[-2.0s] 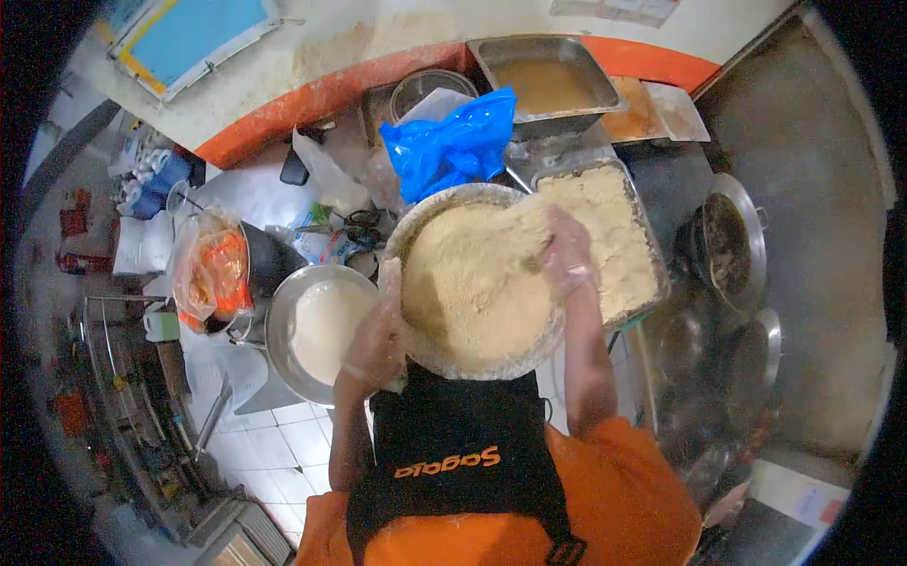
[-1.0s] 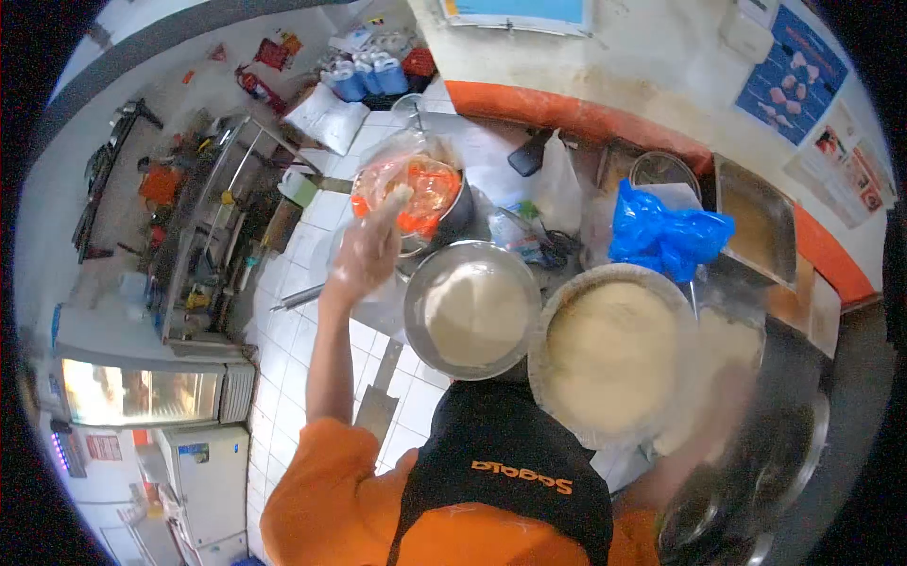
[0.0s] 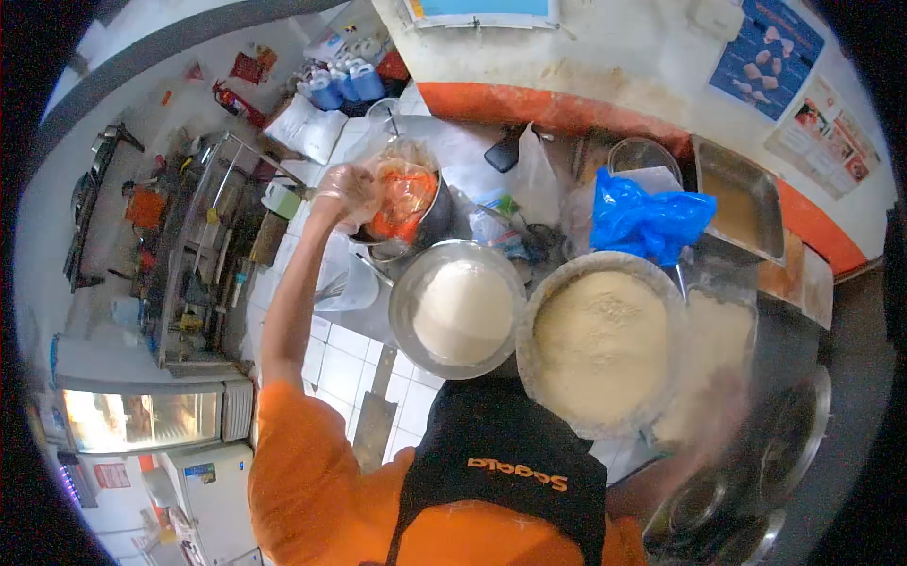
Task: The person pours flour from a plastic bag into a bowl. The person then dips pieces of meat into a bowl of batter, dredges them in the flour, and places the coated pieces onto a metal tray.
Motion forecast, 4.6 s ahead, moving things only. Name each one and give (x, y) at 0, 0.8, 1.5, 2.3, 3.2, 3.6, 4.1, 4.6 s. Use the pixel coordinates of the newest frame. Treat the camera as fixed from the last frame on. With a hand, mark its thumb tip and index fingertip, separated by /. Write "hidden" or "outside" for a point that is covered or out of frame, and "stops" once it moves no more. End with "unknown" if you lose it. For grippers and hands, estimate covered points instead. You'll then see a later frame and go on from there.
piece of meat: hidden (531, 313) (518, 326) (470, 301) (462, 315) (456, 305) (474, 311) (596, 321)
left hand: (369, 178)/(367, 173) (517, 333)/(515, 289) (513, 313)/(509, 304) (471, 301)/(478, 287) (454, 307)/(457, 299) (447, 301)/(447, 288) (474, 303)/(473, 291) (577, 318)/(567, 312)
right hand: (728, 368)/(728, 361) (540, 315)/(537, 296) (532, 308)/(531, 307) (564, 310)/(564, 304) (586, 359)/(600, 323) (580, 349)/(605, 302) (563, 354)/(588, 300) (600, 367)/(633, 352)

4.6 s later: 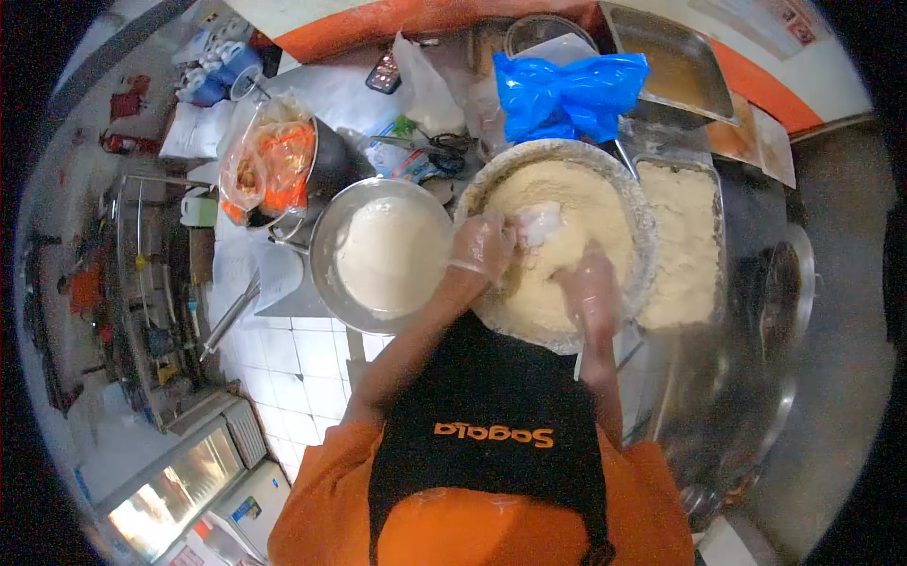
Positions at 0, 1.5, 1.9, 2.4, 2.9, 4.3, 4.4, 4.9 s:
piece of meat: (537, 224) hidden hidden hidden (558, 239) (696, 253) (698, 233) hidden
left hand: (513, 226)/(500, 222) (489, 253)/(499, 206) (492, 244)/(493, 201) (495, 242)/(495, 202) (502, 241)/(511, 199) (441, 275)/(454, 221) (436, 277)/(444, 224) (334, 286)/(321, 231)
right hand: (558, 272)/(591, 246) (568, 215)/(584, 205) (579, 216)/(590, 208) (559, 245)/(579, 222) (538, 282)/(557, 262) (698, 271)/(720, 245) (702, 248)/(721, 232) (720, 202)/(722, 203)

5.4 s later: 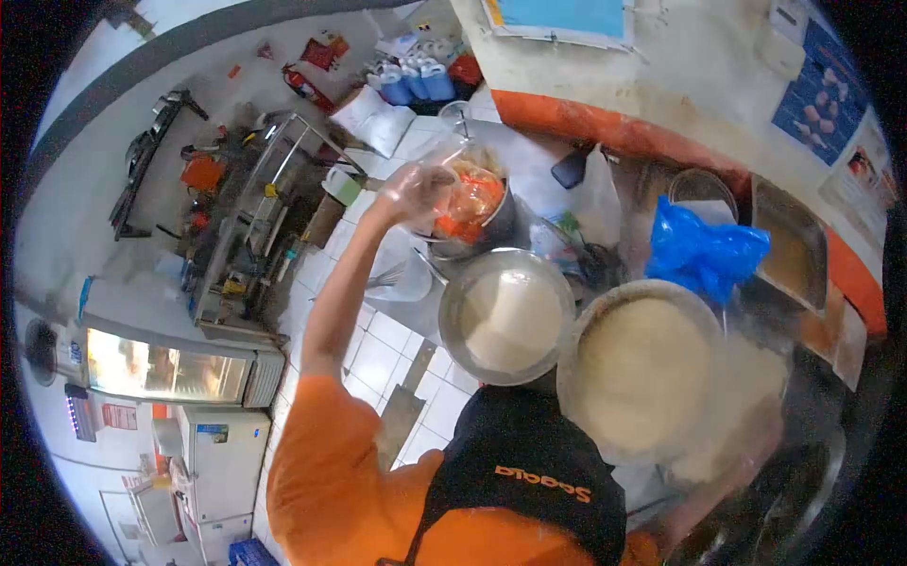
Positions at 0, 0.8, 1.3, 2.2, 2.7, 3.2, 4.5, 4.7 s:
piece of meat: hidden hidden hidden (567, 311) (567, 325) (560, 321) (511, 328) (511, 328)
left hand: (436, 182)/(444, 170) (430, 183)/(427, 177) (418, 168)/(412, 164) (544, 291)/(551, 270) (557, 321)/(560, 314) (550, 308)/(552, 304) (510, 317)/(505, 311) (516, 318)/(505, 314)
right hand: (771, 399)/(768, 394) (660, 421)/(668, 410) (656, 420)/(665, 406) (573, 325)/(566, 304) (564, 331)/(573, 316) (570, 320)/(572, 307) (637, 351)/(661, 317) (604, 370)/(632, 315)

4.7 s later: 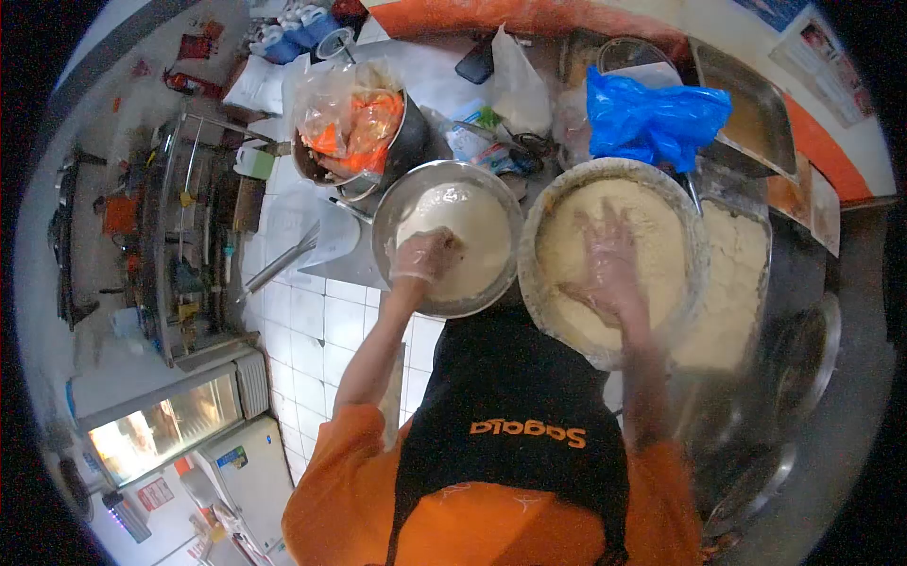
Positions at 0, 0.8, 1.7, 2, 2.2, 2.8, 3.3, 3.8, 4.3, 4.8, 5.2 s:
piece of meat: (453, 252) (442, 248) (618, 250) hidden hidden hidden (630, 248) (616, 256) (617, 255) (707, 259) (744, 260)
left hand: (457, 238)/(444, 237) (424, 242)/(418, 227) (582, 237)/(570, 217) (575, 223)/(577, 198) (586, 255)/(609, 229) (576, 245)/(580, 202) (571, 245)/(590, 199) (578, 263)/(595, 230) (573, 265)/(583, 236) (528, 273)/(557, 227) (417, 230)/(419, 180)
right hand: (574, 272)/(590, 204) (586, 256)/(619, 194) (605, 289)/(634, 270) (593, 280)/(612, 274) (598, 274)/(615, 265) (614, 251)/(628, 242) (613, 311)/(638, 294) (607, 291)/(623, 284) (615, 251)/(632, 255) (733, 267)/(728, 257) (761, 279)/(760, 277)

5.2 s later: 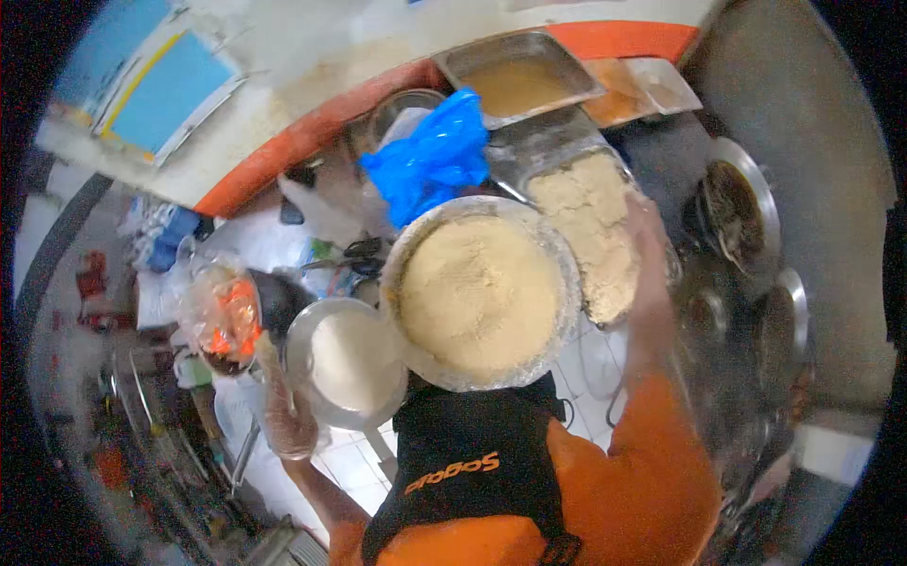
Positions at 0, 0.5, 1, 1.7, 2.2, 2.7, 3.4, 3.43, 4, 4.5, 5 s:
piece of meat: hidden hidden hidden hidden (188, 336) (291, 318) (333, 345) (326, 352) (341, 367) (324, 372) (349, 360)
left hand: (296, 383)/(273, 350) (189, 342)/(183, 319) (195, 313)/(186, 311) (221, 341)/(217, 338) (180, 335)/(175, 330) (258, 324)/(247, 300) (325, 355)/(317, 339) (324, 355)/(316, 340) (335, 362)/(334, 360) (311, 382)/(309, 371) (349, 354)/(344, 345)
right hand: (626, 197)/(627, 195) (629, 200)/(634, 192) (631, 234)/(629, 231) (613, 245)/(614, 239) (604, 258)/(599, 239) (396, 291)/(370, 276) (403, 304)/(394, 284) (407, 302)/(398, 285) (432, 312)/(434, 259) (455, 327)/(441, 281) (462, 335)/(455, 291)

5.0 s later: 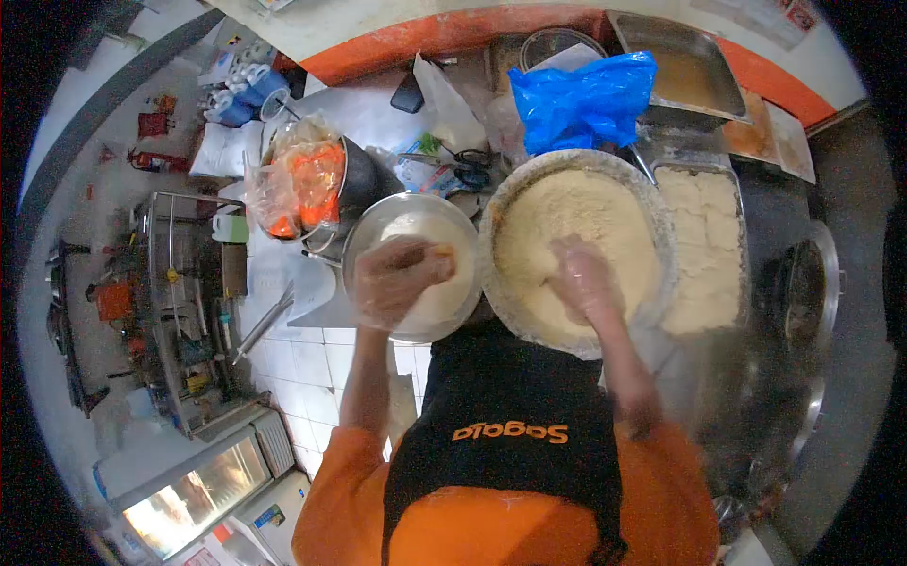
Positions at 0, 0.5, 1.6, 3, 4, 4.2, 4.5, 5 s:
piece of meat: (441, 265) (548, 242) hidden (562, 255) hidden hidden hidden hidden
left hand: (445, 258)/(440, 247) (528, 232)/(515, 217) (511, 251)/(516, 210) (518, 282)/(527, 243) (409, 280)/(403, 228) (320, 263)/(306, 214) (229, 213)/(225, 183) (286, 207)/(279, 207)
right hand: (548, 285)/(558, 239) (570, 284)/(593, 270) (570, 239)/(586, 230) (565, 242)/(582, 249) (741, 259)/(738, 262) (749, 262)/(748, 259) (737, 261)/(739, 256) (741, 276)/(747, 260)

